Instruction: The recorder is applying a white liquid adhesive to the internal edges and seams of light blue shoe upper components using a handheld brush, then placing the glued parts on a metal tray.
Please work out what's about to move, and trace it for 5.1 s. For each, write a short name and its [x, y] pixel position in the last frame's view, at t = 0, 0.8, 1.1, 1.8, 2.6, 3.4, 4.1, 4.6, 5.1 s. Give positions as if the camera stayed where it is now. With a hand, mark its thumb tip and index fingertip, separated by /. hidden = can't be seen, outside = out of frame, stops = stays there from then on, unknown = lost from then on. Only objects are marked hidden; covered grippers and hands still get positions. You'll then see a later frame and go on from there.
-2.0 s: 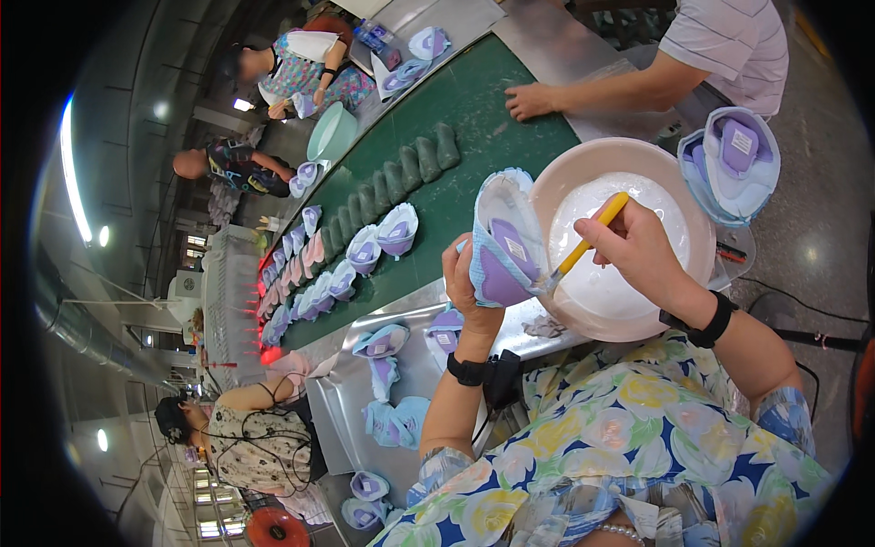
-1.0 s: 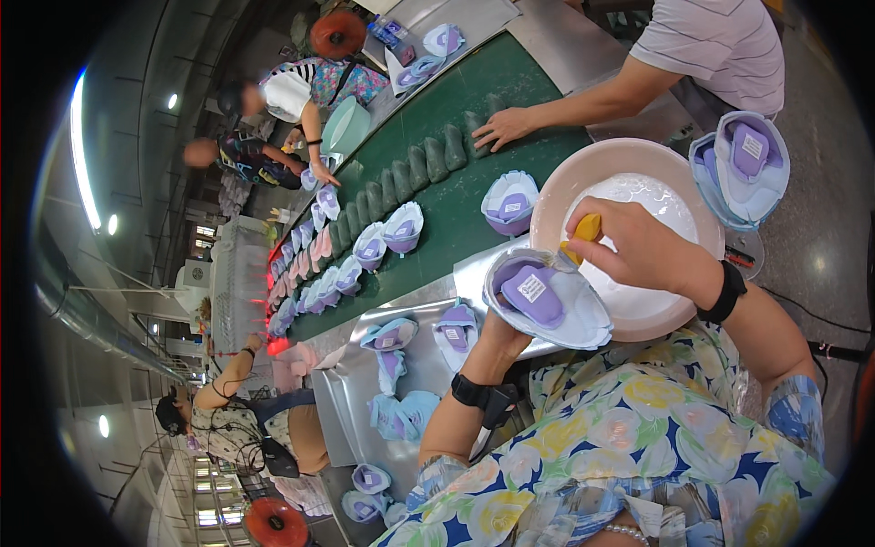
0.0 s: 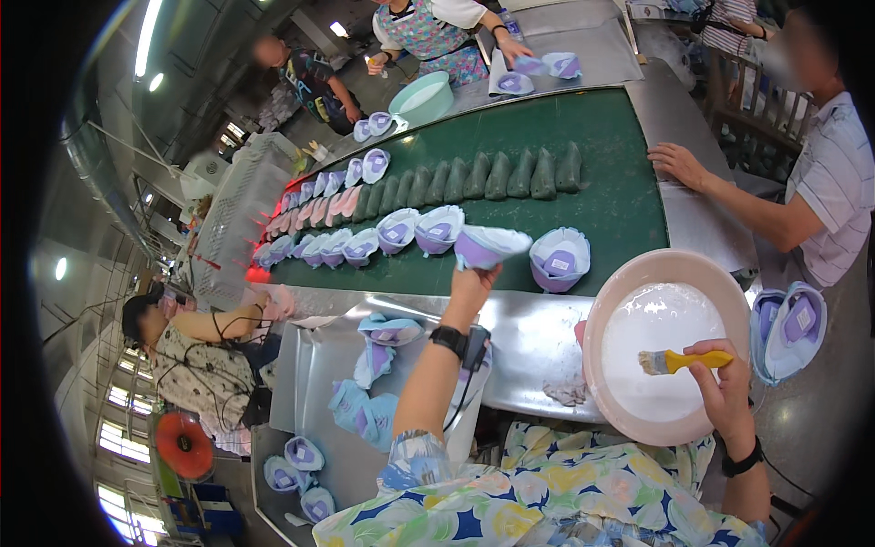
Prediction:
yellow-handled glue brush: [684, 361] [672, 343] [647, 379] [717, 307] [659, 345] [670, 339] [680, 364] [717, 328] [720, 365]
light blue and purple shoe upper: [559, 260] [547, 274] [548, 311] [560, 326] [602, 339] [622, 380] [608, 350] [541, 286] [516, 228]
left hand: [477, 249]/[478, 240] [516, 272]/[529, 269] [524, 316]/[525, 279] [547, 326]/[550, 285] [578, 339]/[579, 318] [604, 338]/[635, 342] [581, 319]/[595, 303] [522, 295]/[523, 289] [479, 278]/[480, 254]
right hand: [696, 366]/[697, 353] [674, 347]/[679, 337] [646, 386]/[647, 374] [718, 317]/[724, 298] [672, 326]/[672, 326] [665, 357]/[674, 335] [680, 382]/[680, 369] [729, 332]/[731, 319] [737, 361]/[735, 349]

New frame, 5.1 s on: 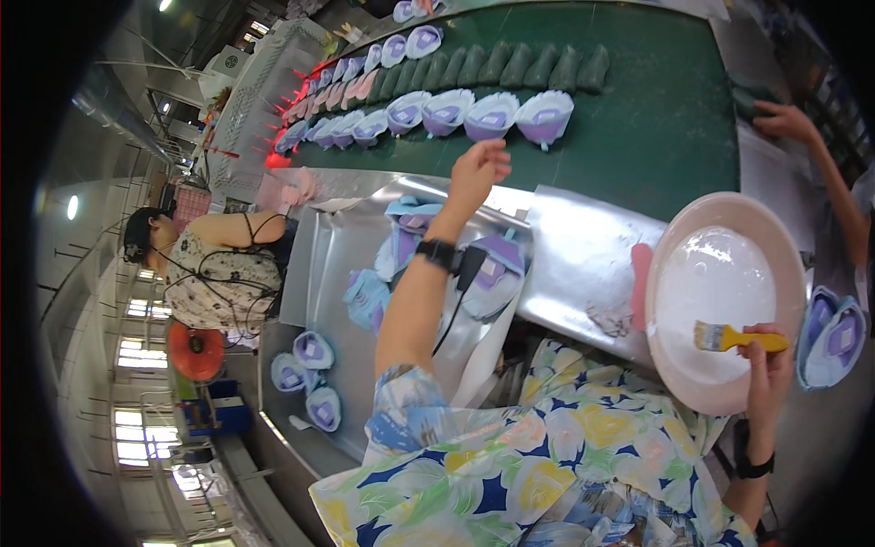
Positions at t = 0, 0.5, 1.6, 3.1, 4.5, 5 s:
yellow-handled glue brush: [738, 338] [715, 297] [773, 262] [777, 328] [765, 298] [729, 282]
light blue and purple shoe upper: [492, 273] [502, 256] [642, 281] [685, 369] [686, 342] [656, 275]
left hand: [495, 166]/[500, 141] [470, 260]/[469, 232] [573, 255]/[584, 226] [649, 296]/[671, 286] [672, 262]/[689, 259] [616, 232]/[624, 211]
right hand: [756, 343]/[758, 328] [721, 298]/[728, 288] [771, 271]/[779, 256] [755, 355]/[771, 343] [760, 322]/[771, 303] [732, 295]/[738, 282]

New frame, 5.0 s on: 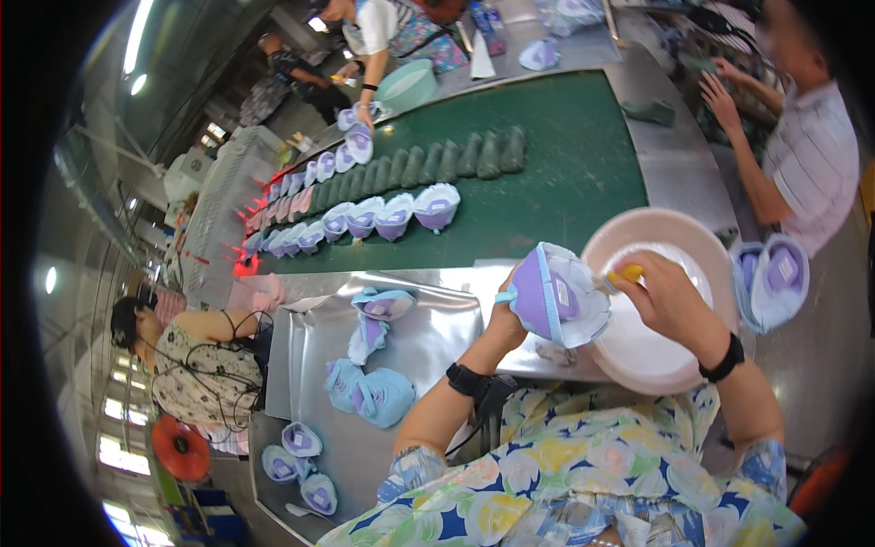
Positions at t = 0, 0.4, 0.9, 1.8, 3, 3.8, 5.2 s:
yellow-handled glue brush: [619, 278] [684, 313] [681, 318] [633, 320] [704, 284] [689, 254] [680, 289]
light blue and purple shoe upper: [558, 294] [479, 204] [463, 199] stops
light blue and purple shoe upper: [383, 302] [383, 302] [406, 338] [475, 334] [570, 293] [596, 267] [604, 317]
left hand: [530, 279]/[534, 263] [484, 219]/[475, 207] [400, 333]/[388, 319] [454, 344]/[468, 319] [548, 321]/[556, 273] [563, 283]/[563, 252] [598, 295]/[625, 309]
right hand: [625, 286]/[626, 274] [703, 305]/[700, 297] [692, 312]/[695, 303] [632, 332]/[634, 319] [710, 288]/[709, 282] [686, 251]/[694, 249] [675, 308]/[680, 291]

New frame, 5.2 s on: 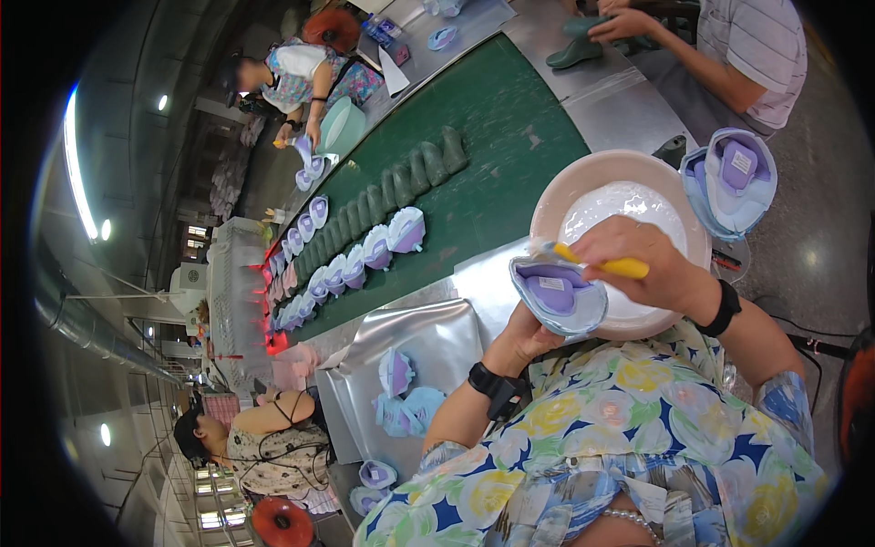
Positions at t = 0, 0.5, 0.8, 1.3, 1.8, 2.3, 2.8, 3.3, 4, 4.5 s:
yellow-handled glue brush: [591, 260] [577, 244] [593, 242] [573, 253] [619, 244] [644, 252] [602, 267] [626, 262] [535, 301] [537, 297]
light blue and purple shoe upper: [558, 294] [553, 295] [547, 296] [514, 292] [438, 233] [413, 226] stops
light blue and purple shoe upper: [396, 372] [396, 372] [396, 372] [396, 372] [396, 372] [394, 376] [475, 336] [476, 334] [504, 300] [495, 291]
left hand: [547, 273]/[578, 277] [540, 273]/[563, 271] [524, 272]/[541, 259] [491, 274]/[509, 255] [441, 246]/[432, 236] [417, 365]/[397, 359] [451, 350]/[445, 345] [476, 355]/[487, 336] [503, 310]/[493, 283] [504, 296]/[488, 261]
right hand: [596, 278]/[587, 265] [578, 259]/[575, 244] [588, 250]/[587, 239] [568, 271]/[564, 255] [627, 242]/[624, 232] [647, 249]/[647, 241] [600, 274]/[601, 263] [631, 262]/[630, 253] [550, 299]/[512, 292] [554, 297]/[533, 294]

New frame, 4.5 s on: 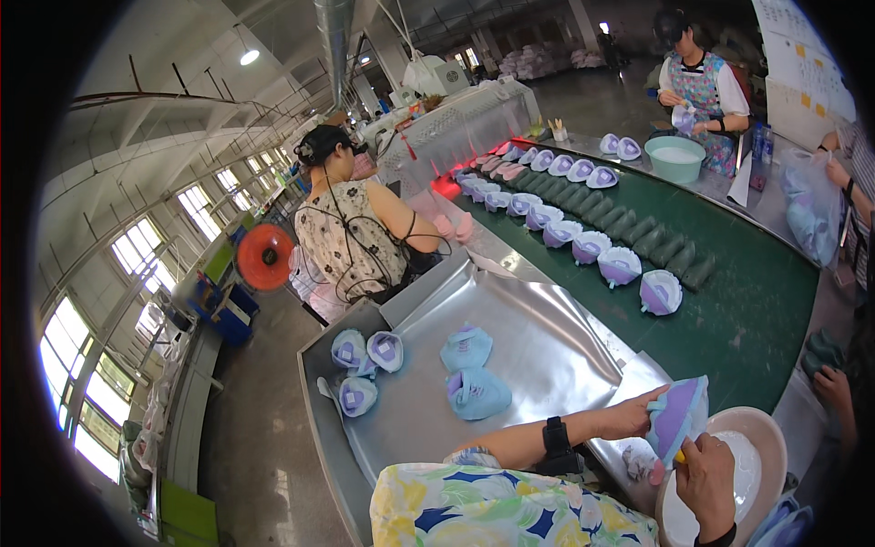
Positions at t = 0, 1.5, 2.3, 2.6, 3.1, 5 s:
yellow-handled glue brush: [682, 454] [770, 461] [749, 462] [755, 472] [733, 477] [722, 511]
light blue and purple shoe upper: [678, 418] [711, 439] [732, 416] [732, 409] [682, 477] [709, 304]
left hand: [667, 423]/[684, 390] [698, 409]/[708, 403] [698, 407]/[714, 389] [705, 395]/[723, 372] [692, 454]/[699, 463] [632, 325]/[630, 312]
right hand: [686, 467]/[685, 450] [764, 467]/[771, 461] [756, 457]/[754, 460] [758, 470]/[760, 469] [720, 492]/[733, 483] [728, 517]/[731, 510]

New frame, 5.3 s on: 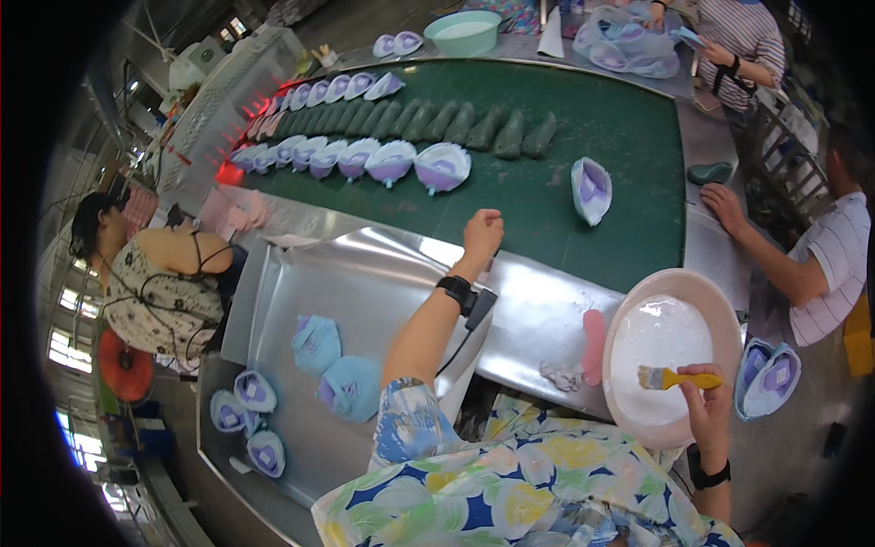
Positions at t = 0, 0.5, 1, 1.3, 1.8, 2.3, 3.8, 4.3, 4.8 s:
yellow-handled glue brush: [678, 379] [705, 399] [696, 380] [686, 375] [673, 356] [649, 382] [720, 358] [702, 359] [722, 348]
light blue and purple shoe upper: [591, 190] [593, 213] [491, 174] [478, 174] stops
light blue and purple shoe upper: [351, 388] [351, 388] [351, 388] [351, 388] [579, 250] stops
light blue and purple shoe upper: hidden hidden hidden hidden [442, 373] [459, 334] [612, 324] [609, 368] [619, 353]
left hand: [500, 220]/[496, 215] [569, 204]/[568, 209] [514, 206]/[496, 198] [314, 331]/[299, 309] [417, 379]/[448, 362] [450, 335]/[459, 315] [613, 322]/[622, 292] [622, 340]/[637, 348] [631, 321]/[635, 318]
right hand: [688, 383]/[690, 374] [714, 404]/[716, 399] [709, 385]/[710, 374] [701, 377]/[700, 367] [681, 355]/[683, 350] [648, 387]/[653, 377] [719, 367]/[726, 354] [695, 373]/[699, 358] [717, 361]/[723, 349]

